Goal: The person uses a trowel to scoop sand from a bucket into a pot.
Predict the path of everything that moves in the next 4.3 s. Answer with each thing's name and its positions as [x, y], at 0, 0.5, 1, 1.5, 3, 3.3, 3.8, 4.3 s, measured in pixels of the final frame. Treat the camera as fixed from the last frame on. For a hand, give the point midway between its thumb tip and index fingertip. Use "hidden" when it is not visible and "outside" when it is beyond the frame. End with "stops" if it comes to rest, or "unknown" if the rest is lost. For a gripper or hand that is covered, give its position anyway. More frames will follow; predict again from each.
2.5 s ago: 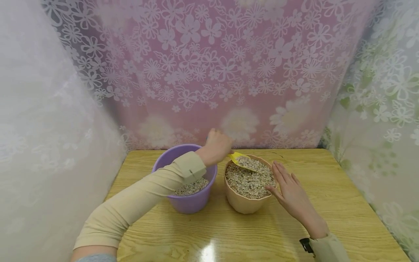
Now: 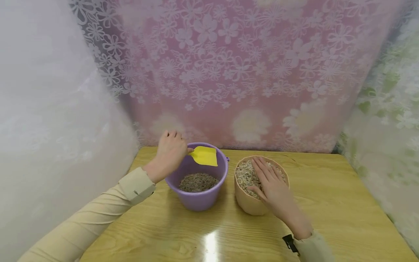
yellow trowel with blue handle: [200, 154] [184, 173] [186, 182] [192, 186] [199, 171] [198, 171] [194, 171] [191, 172]
left hand: [191, 152] [184, 161] [188, 169] [192, 179] [192, 170] [190, 171] [186, 172] [183, 174]
right hand: [253, 173] [221, 173] unknown

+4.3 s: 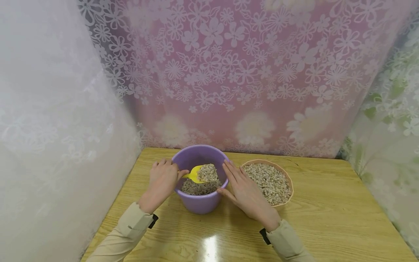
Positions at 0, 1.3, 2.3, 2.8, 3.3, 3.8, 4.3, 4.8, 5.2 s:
yellow trowel with blue handle: [194, 174] [193, 172] [228, 166] [248, 174] [258, 179] [260, 180] [259, 180] [257, 179] [252, 178]
left hand: [186, 177] [184, 175] [219, 167] [239, 171] [251, 176] [253, 177] [253, 175] [253, 171] [248, 171]
right hand: [226, 177] [288, 182] stops

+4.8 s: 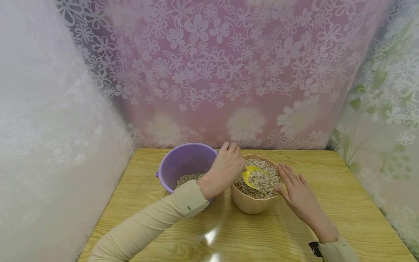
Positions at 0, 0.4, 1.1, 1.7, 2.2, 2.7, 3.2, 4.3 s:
yellow trowel with blue handle: [247, 174] [243, 173] [237, 168] [234, 154] [215, 148] [184, 156] [182, 172] [199, 176]
left hand: [243, 167] [238, 167] [232, 158] [227, 141] [204, 144] [177, 155] [180, 161] [198, 162]
right hand: [279, 177] [278, 177] [279, 177] [279, 177] [279, 176] [242, 173] [216, 173] [216, 172]

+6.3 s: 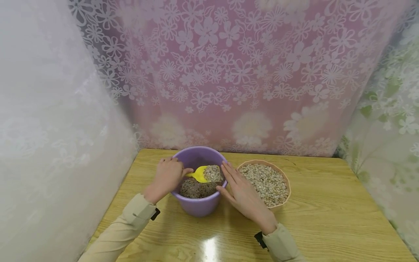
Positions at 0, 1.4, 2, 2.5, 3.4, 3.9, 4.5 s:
yellow trowel with blue handle: [200, 174] [193, 173] [209, 165] [235, 163] [259, 166] [259, 166] [254, 164]
left hand: [191, 174] [183, 176] [199, 166] [226, 163] [253, 164] [254, 162] [251, 159]

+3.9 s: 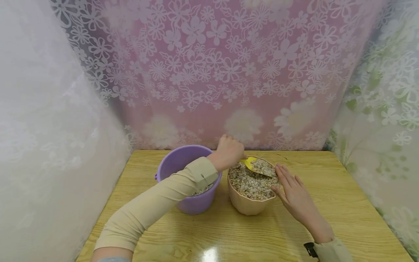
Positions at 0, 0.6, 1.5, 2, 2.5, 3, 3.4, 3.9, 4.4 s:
yellow trowel with blue handle: [250, 162] [245, 160] [232, 159] [227, 163] [226, 163] [218, 151] [192, 151] [190, 168] [193, 182]
left hand: [245, 158] [242, 155] [229, 153] [225, 156] [218, 152] [208, 146] [184, 149] [183, 166] [188, 179]
right hand: [276, 177] [277, 177] [277, 177] [277, 177] [277, 177] [277, 177] [262, 172] [208, 174] [206, 173]

